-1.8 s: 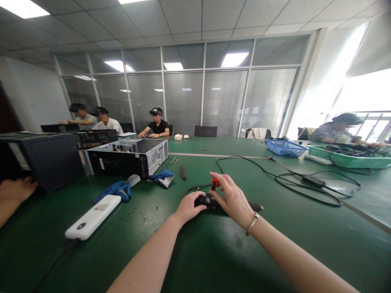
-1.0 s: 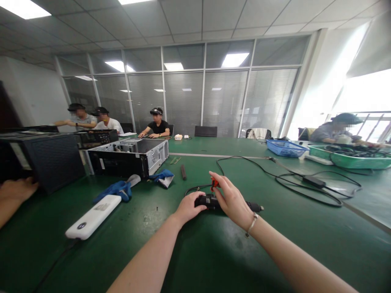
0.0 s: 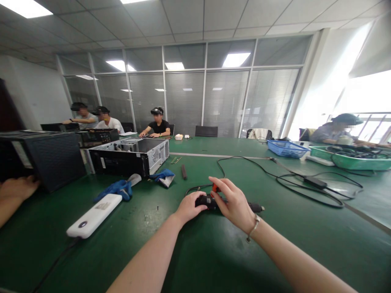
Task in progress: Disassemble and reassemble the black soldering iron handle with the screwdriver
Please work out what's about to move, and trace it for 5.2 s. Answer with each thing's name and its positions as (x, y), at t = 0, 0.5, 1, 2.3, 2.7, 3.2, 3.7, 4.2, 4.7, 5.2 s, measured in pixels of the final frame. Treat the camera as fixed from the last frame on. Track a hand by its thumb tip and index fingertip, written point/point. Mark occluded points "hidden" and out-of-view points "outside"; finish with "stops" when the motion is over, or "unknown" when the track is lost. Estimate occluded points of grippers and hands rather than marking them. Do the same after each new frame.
right hand: (217, 193)/(210, 178) (215, 197)/(205, 186) (213, 196)/(202, 186) (213, 197)/(202, 184) (212, 196)/(203, 184) (212, 197)/(202, 184) (212, 196)/(202, 183) (212, 197)/(203, 183) (213, 198)/(202, 185) (221, 187)/(216, 172)

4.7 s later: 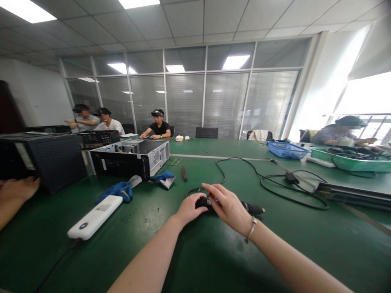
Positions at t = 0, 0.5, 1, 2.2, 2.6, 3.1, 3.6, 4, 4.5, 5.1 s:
orange and black screwdriver: (209, 195) (218, 186) (216, 188) stops
right hand: (213, 199)/(202, 186) (221, 189)/(216, 174) (219, 192)/(212, 176) (218, 191)/(209, 178) (218, 192)/(209, 179) stops

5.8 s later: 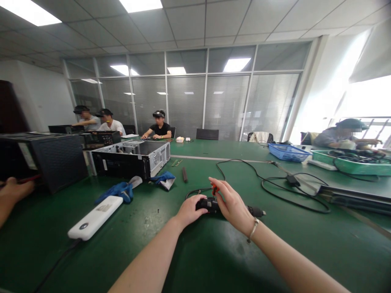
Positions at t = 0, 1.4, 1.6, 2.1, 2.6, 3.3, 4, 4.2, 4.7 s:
orange and black screwdriver: (214, 190) (217, 257) stops
black soldering iron body: (227, 208) (230, 207) (228, 207) (229, 207) (254, 198) (296, 208) (292, 209) stops
black plastic handle cover: hidden (223, 203) (222, 203) (223, 202) (248, 194) (289, 203) stops
left hand: (207, 212)/(208, 198) (207, 210)/(208, 198) (207, 210)/(208, 198) (206, 209)/(208, 196) (204, 210)/(208, 206) (204, 209)/(208, 206) (205, 207)/(209, 204) (205, 205)/(209, 203) (205, 203)/(209, 199)
right hand: (219, 194)/(210, 179) (238, 205)/(237, 199) (238, 211)/(236, 202) (239, 213)/(236, 202) (261, 203)/(262, 197) (302, 215)/(309, 212) (302, 203)/(308, 205) unknown

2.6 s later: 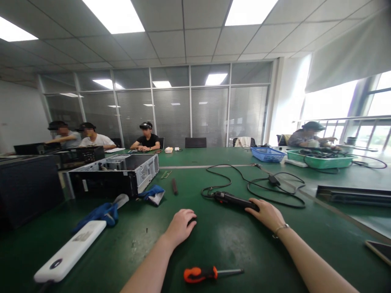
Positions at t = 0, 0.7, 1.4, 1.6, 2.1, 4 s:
black soldering iron body: (242, 203) (279, 208) stops
black plastic handle cover: (236, 199) (272, 203) stops
black power cord with adapter: (274, 181) (274, 181) (273, 180) hidden hidden (287, 172)
left hand: (195, 222)/(199, 218) (195, 221)/(198, 217) (196, 219)/(200, 216) (196, 218)/(200, 214) (196, 215)/(199, 210) (198, 213)/(200, 208)
right hand: (248, 207)/(249, 201) (284, 213)/(291, 210) (285, 202)/(289, 203) unknown

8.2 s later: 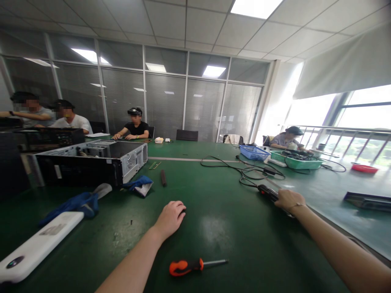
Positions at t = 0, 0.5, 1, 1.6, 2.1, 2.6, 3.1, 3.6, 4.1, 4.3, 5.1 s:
black soldering iron body: (280, 202) (290, 209) (290, 209) (290, 209) (290, 209) (290, 209) (290, 209) (290, 209) (284, 206) (283, 205) (289, 210)
black plastic handle cover: (277, 197) (277, 192) (264, 202) (266, 204) (274, 207) (268, 208) (260, 202) (251, 206) stops
right hand: (278, 201)/(280, 199) (278, 200)/(283, 196) (268, 206)/(269, 201) (275, 202)/(273, 198) (281, 202)/(282, 214) (271, 206)/(273, 211) (269, 208)/(260, 200) (262, 200)/(260, 198) (273, 188)/(273, 190) (270, 189)/(270, 191) (258, 194)/(259, 197)

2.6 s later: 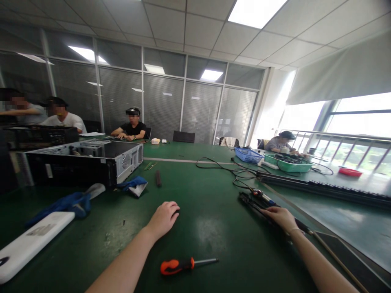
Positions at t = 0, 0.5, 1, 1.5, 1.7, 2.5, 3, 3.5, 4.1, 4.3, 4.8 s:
black plastic handle cover: (260, 209) (252, 204) (243, 207) (243, 207) (243, 207) (243, 207) (233, 194) (230, 192) stops
right hand: (262, 208)/(264, 212) (260, 209)/(252, 202) (254, 202)/(252, 199) (265, 190)/(265, 192) (262, 191)/(263, 193) (251, 196)/(251, 199) (235, 199)/(239, 199) (243, 197)/(241, 193) (237, 214)/(236, 207) (213, 217)/(213, 208) (189, 231)/(180, 221)

